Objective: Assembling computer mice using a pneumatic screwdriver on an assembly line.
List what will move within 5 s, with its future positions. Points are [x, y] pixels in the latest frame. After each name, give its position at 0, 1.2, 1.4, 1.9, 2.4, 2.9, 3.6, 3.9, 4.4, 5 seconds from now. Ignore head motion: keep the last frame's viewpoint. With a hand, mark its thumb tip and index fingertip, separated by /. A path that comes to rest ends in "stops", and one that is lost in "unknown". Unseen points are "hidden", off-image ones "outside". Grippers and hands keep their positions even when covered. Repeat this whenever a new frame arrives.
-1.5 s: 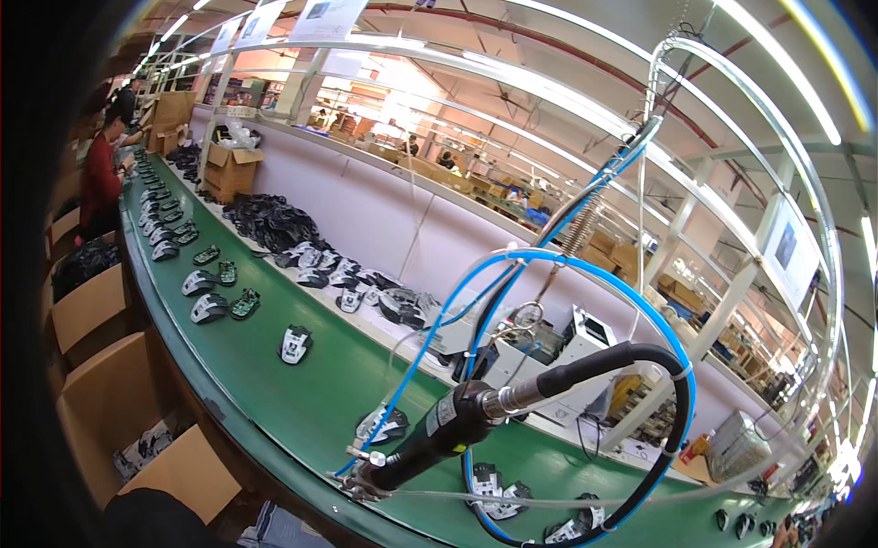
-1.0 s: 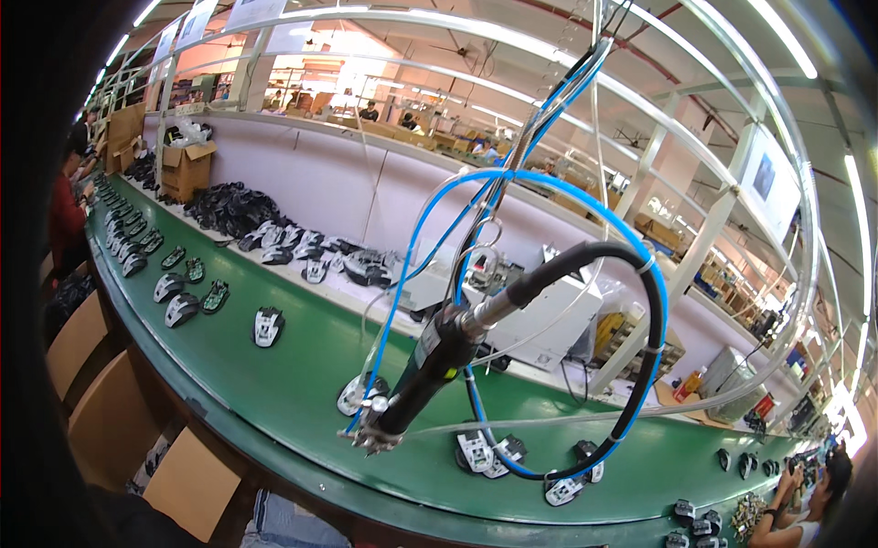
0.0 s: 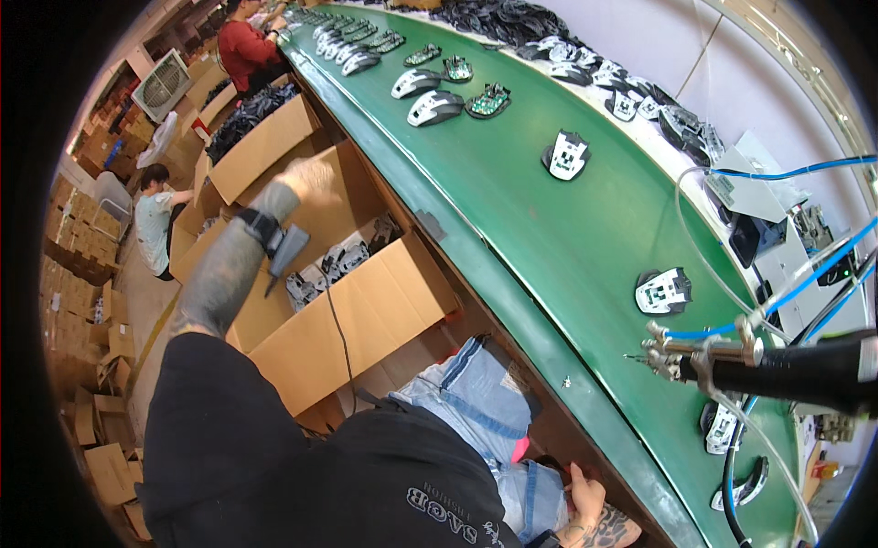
open cardboard box: [336, 281] [322, 250] [327, 246] [320, 253] [317, 250] [316, 263] [322, 255] [327, 257] [335, 254] [324, 254]
black and white mouse shell: [435, 108] [435, 108] [435, 108] [435, 108] [435, 108] [435, 108] [435, 108] [435, 108] [435, 108] [460, 117]
left hand: [340, 207]/[323, 194] [383, 266]/[375, 249] [385, 260]/[377, 242] [400, 242]/[397, 235] [397, 252]/[385, 246] [369, 281]/[356, 270] [399, 270]/[390, 260] [409, 279]/[395, 264] [412, 280]/[395, 267] [482, 140]/[479, 107]
right hand: [575, 468]/[576, 470] [575, 465]/[574, 472] [574, 468]/[579, 468] [573, 476]/[573, 481] [572, 470]/[570, 475] [572, 472]/[574, 478] [571, 472]/[577, 473] [570, 469]/[575, 469] [574, 467]/[578, 468] [554, 471]/[570, 451]

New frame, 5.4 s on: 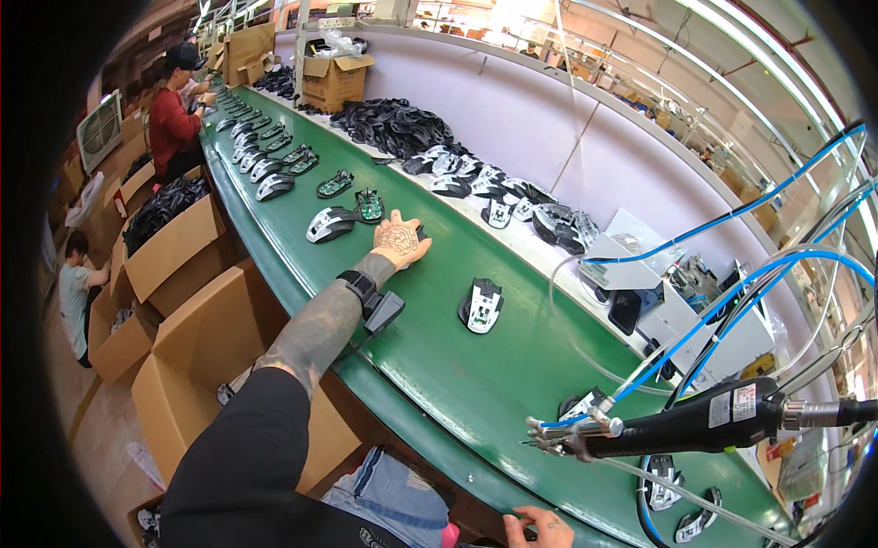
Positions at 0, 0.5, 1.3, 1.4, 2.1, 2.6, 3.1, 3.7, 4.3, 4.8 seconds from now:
black and white mouse shell: [329, 225] [329, 225] [356, 200] [372, 210] [370, 219] [380, 247] stops
black and white mouse shell: [274, 186] [274, 186] [274, 186] [274, 186] [274, 186] [274, 191] [337, 175] [345, 186] [348, 183] [349, 194]
left hand: [427, 245]/[417, 223] [428, 258]/[420, 236] [371, 203]/[355, 181] [385, 195]/[365, 181] [392, 226]/[387, 209] [292, 203]/[280, 180] [355, 185]/[349, 166] [356, 199]/[359, 183] [359, 193]/[361, 177] [361, 205]/[365, 189]
right hand: [510, 519]/[521, 515] [559, 508]/[565, 508] [564, 504]/[569, 508] [564, 507]/[568, 513] [570, 507]/[573, 514] [570, 509]/[573, 516] [574, 504]/[572, 514] [571, 520]/[572, 528] [570, 516]/[573, 525] [575, 510]/[574, 520]

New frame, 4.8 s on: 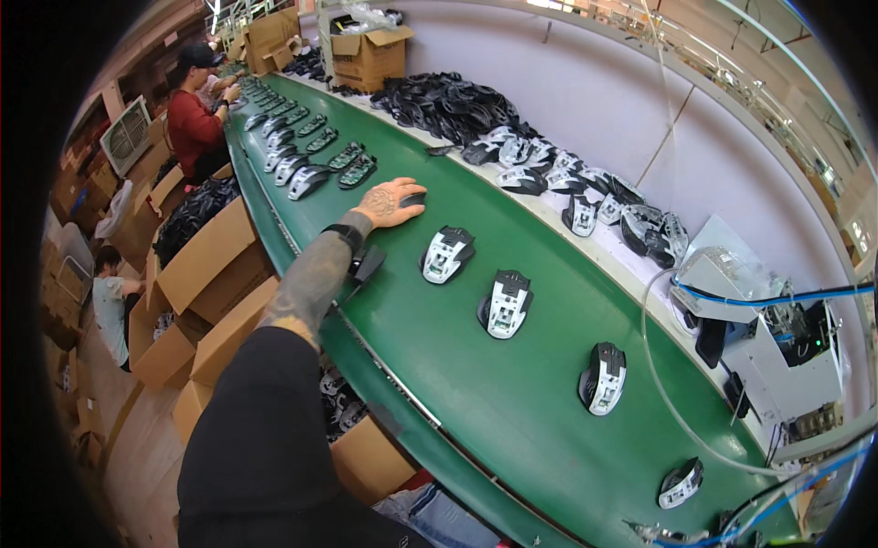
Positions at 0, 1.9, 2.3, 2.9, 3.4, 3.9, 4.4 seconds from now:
pneumatic screwdriver: hidden [744, 535] [753, 514] [755, 510] [750, 508] [752, 503] [749, 520]
black and white mouse: [602, 378] [618, 458] [619, 450] [622, 451] [607, 437] [602, 439] [600, 402]
black and white mouse shell: [403, 201] [465, 261] stops
left hand: [418, 211]/[421, 190] [628, 440]/[642, 435] [631, 430]/[647, 427] [634, 432]/[650, 427] [616, 414]/[628, 409] [619, 424]/[632, 420] [615, 380]/[622, 373]

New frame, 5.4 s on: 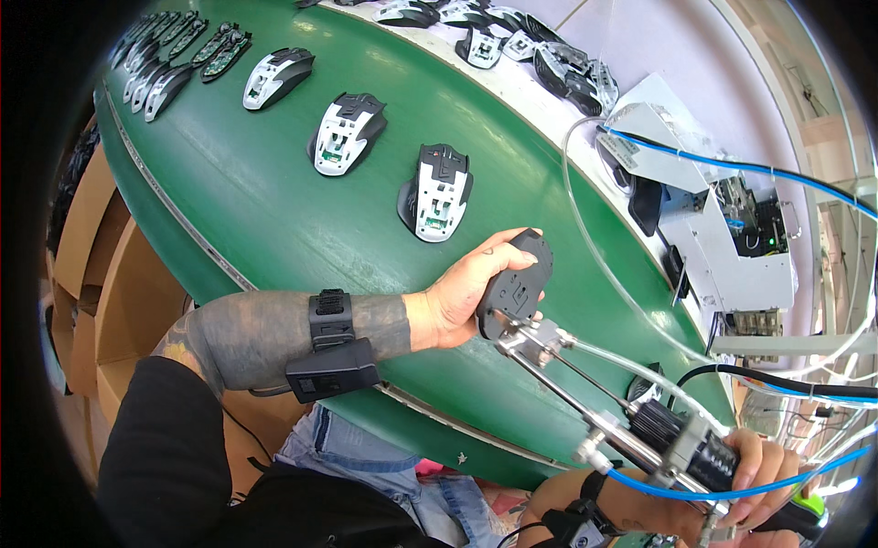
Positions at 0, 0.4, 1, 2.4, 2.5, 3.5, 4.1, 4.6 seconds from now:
pneumatic screwdriver: [693, 452] [670, 430] [718, 444] [714, 408] [712, 407] [716, 401] [696, 439] [684, 431]
black and white mouse: [514, 286] [507, 292] [559, 368] stops
black and white mouse shell: [438, 193] [438, 193] [472, 179] [527, 327] [526, 325] [526, 330] [512, 271] [518, 269]
left hand: [528, 257]/[540, 239] [531, 265]/[545, 244] [503, 235]/[504, 173] [544, 278]/[567, 274] [545, 280]/[566, 274] [554, 290]/[569, 292] [526, 227]/[540, 221] [528, 220]/[551, 214]
right hand: [778, 528]/[796, 484] [758, 530]/[800, 461] [809, 519]/[813, 467] [799, 510]/[813, 434] [801, 508]/[814, 431] [798, 511]/[804, 436] [788, 547]/[805, 474] outside/[813, 450]

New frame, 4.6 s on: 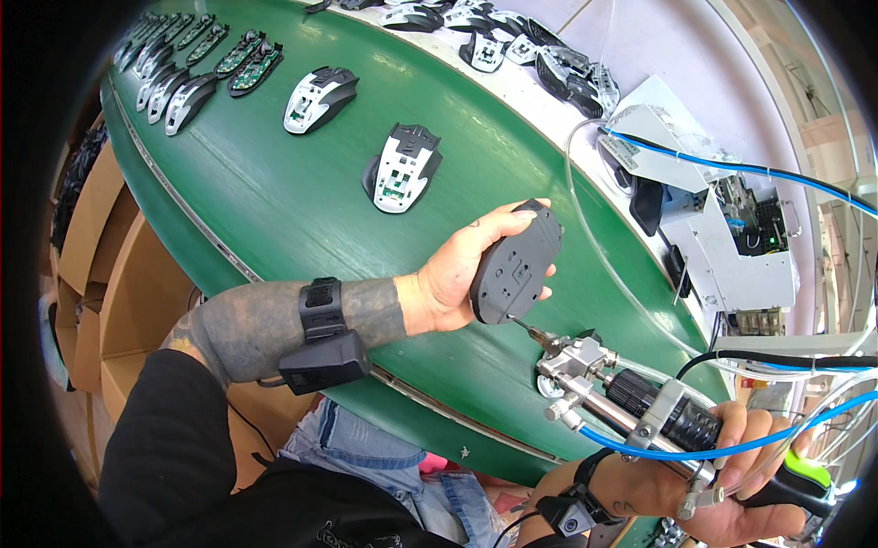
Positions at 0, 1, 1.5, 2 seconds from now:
pneumatic screwdriver: [682, 422] [657, 438] [740, 412] [723, 404]
black and white mouse shell: [517, 263] [515, 294] [538, 325] [538, 325]
black and white mouse shell: [403, 169] [403, 169] [428, 154] [563, 314]
left hand: [527, 215]/[551, 211] [528, 249]/[546, 245] [452, 196]/[440, 144] [547, 265]/[570, 257]
right hand: outside/[815, 440] outside/[791, 446] [817, 461]/[814, 410] [804, 499]/[815, 418]

